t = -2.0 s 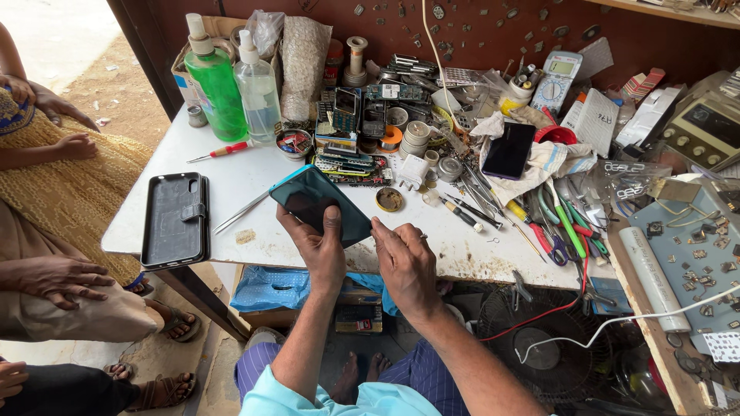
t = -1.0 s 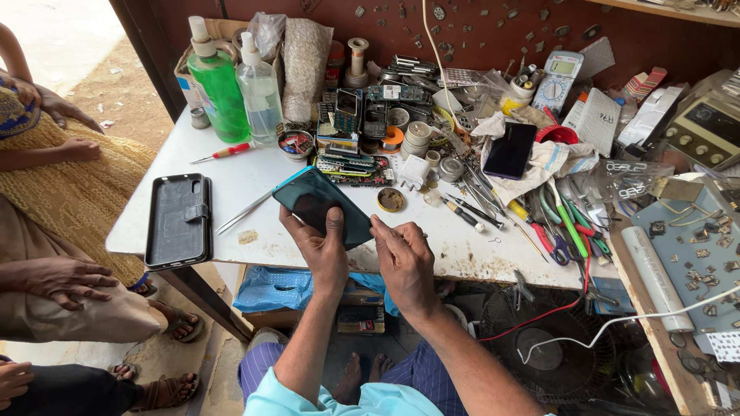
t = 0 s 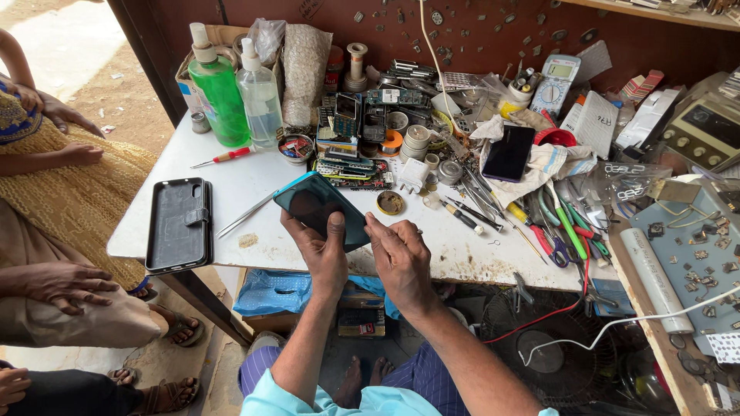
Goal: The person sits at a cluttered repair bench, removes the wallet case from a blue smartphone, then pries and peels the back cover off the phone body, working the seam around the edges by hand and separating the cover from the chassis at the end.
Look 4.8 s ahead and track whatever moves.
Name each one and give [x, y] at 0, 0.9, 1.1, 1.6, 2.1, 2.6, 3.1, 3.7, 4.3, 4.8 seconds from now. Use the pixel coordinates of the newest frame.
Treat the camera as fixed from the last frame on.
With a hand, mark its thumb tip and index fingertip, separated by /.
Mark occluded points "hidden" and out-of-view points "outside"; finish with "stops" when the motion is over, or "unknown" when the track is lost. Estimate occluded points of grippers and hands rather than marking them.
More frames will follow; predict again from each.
left hand: [337, 217]/[299, 197] [338, 218]/[298, 197] [338, 218]/[297, 198] [345, 218]/[306, 194] [347, 217]/[307, 192] [346, 216]/[308, 189] [344, 216]/[302, 194] [350, 218]/[310, 194] stops
right hand: [366, 234]/[366, 213] [360, 227]/[360, 206] [361, 225]/[363, 205] [357, 223]/[359, 200] [366, 218]/[365, 196] [357, 209]/[357, 190] [351, 209]/[350, 187] [354, 207]/[357, 186] [359, 204]/[359, 184] [353, 201]/[354, 179]

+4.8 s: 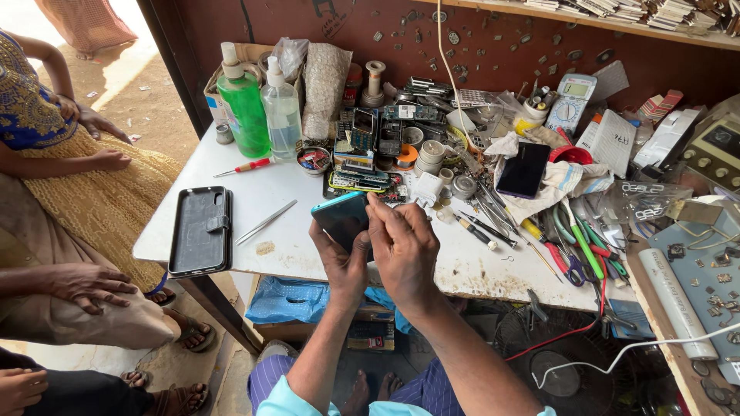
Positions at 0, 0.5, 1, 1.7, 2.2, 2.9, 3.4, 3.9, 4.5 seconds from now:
blue smartphone: [348, 223] [352, 218] [351, 220] [356, 223] [364, 225] stops
left hand: [367, 234]/[326, 210] [365, 229]/[331, 200] [367, 230]/[329, 202] [371, 234]/[335, 207] [379, 236]/[345, 211] [378, 236]/[346, 209] [378, 235]/[347, 207] [361, 228]/[358, 214] [362, 228]/[365, 214]
right hand: [370, 215]/[372, 194] [379, 218]/[379, 201] [376, 221]/[378, 201] [382, 220]/[383, 202] [394, 228]/[397, 208] [407, 230]/[406, 205] [393, 220]/[393, 203] [394, 220]/[395, 200] [397, 220]/[401, 201]

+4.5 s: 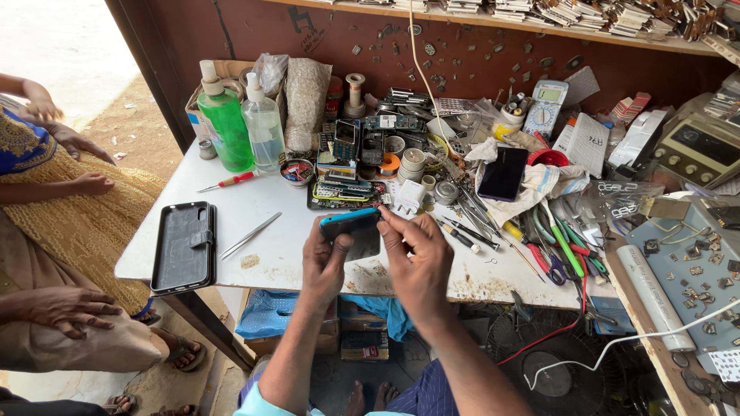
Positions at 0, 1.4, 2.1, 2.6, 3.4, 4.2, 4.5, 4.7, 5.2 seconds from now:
blue smartphone: [353, 235] [355, 236] [353, 236] [361, 235] [351, 230] [347, 221] [365, 219] [373, 242] [357, 221]
left hand: [347, 236]/[349, 223] [352, 236]/[353, 225] [351, 236]/[352, 226] [362, 237]/[359, 225] [326, 218]/[332, 207] [315, 224]/[301, 212] [349, 252]/[316, 186] [353, 284]/[349, 200] [397, 246]/[364, 180]
right hand: [379, 227]/[382, 209] [390, 229]/[388, 210] [389, 230]/[387, 212] [394, 232]/[395, 209] [419, 233]/[415, 219] [385, 240]/[386, 222] [396, 224]/[395, 209] [404, 227]/[397, 215] [398, 226]/[415, 197]

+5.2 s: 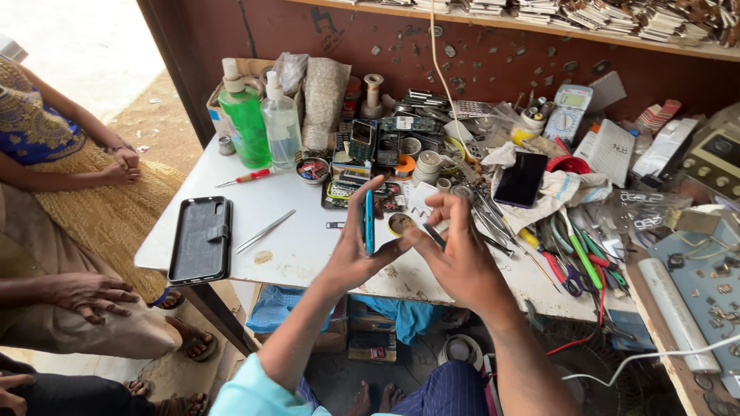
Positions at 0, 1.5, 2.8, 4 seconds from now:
blue smartphone: [370, 222] [357, 226] [351, 224] [359, 227]
left hand: [410, 249]/[379, 182] [397, 229]/[351, 185] [390, 236]/[355, 188] [391, 225]/[351, 188]
right hand: [411, 229]/[429, 200] [379, 259]/[378, 244] [371, 256]/[366, 237] [380, 260]/[380, 243]

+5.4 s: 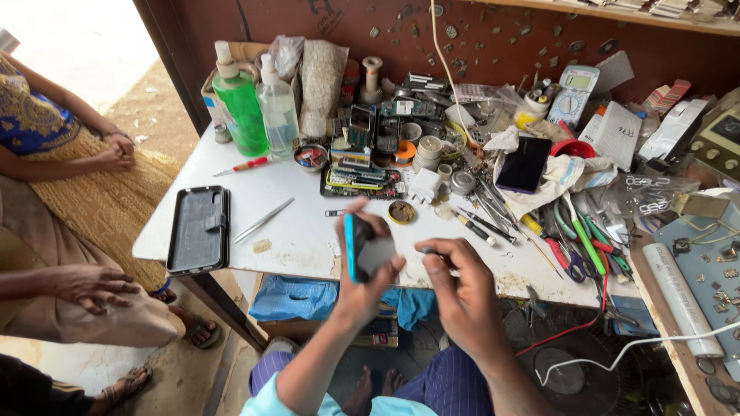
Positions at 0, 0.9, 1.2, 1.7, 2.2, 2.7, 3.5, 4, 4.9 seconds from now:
blue smartphone: [367, 246] outside outside outside outside outside outside outside outside
small thin metal pry blade: [427, 251] outside outside outside outside outside outside hidden hidden
left hand: [402, 264]/[362, 205] outside/[436, 400] outside/[433, 403] outside/[434, 400] outside/[441, 403] outside/[443, 402] outside/[447, 409] outside/[455, 415] outside
right hand: [429, 257]/[419, 248] outside outside outside outside outside outside outside outside

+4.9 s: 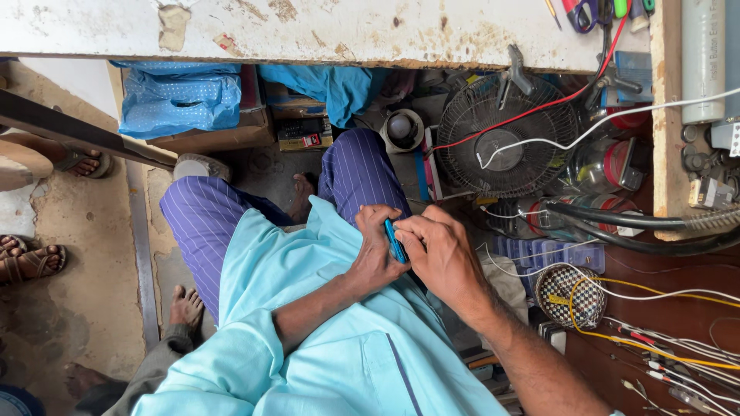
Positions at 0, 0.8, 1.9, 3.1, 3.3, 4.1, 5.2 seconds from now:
blue smartphone: [394, 240] [385, 244] [389, 246] [382, 197] [362, 222] [363, 217] [362, 216]
left hand: [410, 256]/[394, 211] [416, 267]/[389, 214] [412, 263]/[393, 216] [353, 216]/[320, 192] [324, 166]/[369, 179] [342, 167]/[362, 170] [334, 175]/[343, 176]
right hand: [400, 232]/[400, 222] [406, 248]/[402, 232] [397, 242]/[393, 229] [404, 232]/[415, 219] [369, 251]/[379, 233] [379, 253]/[380, 242] [382, 252]/[382, 239]

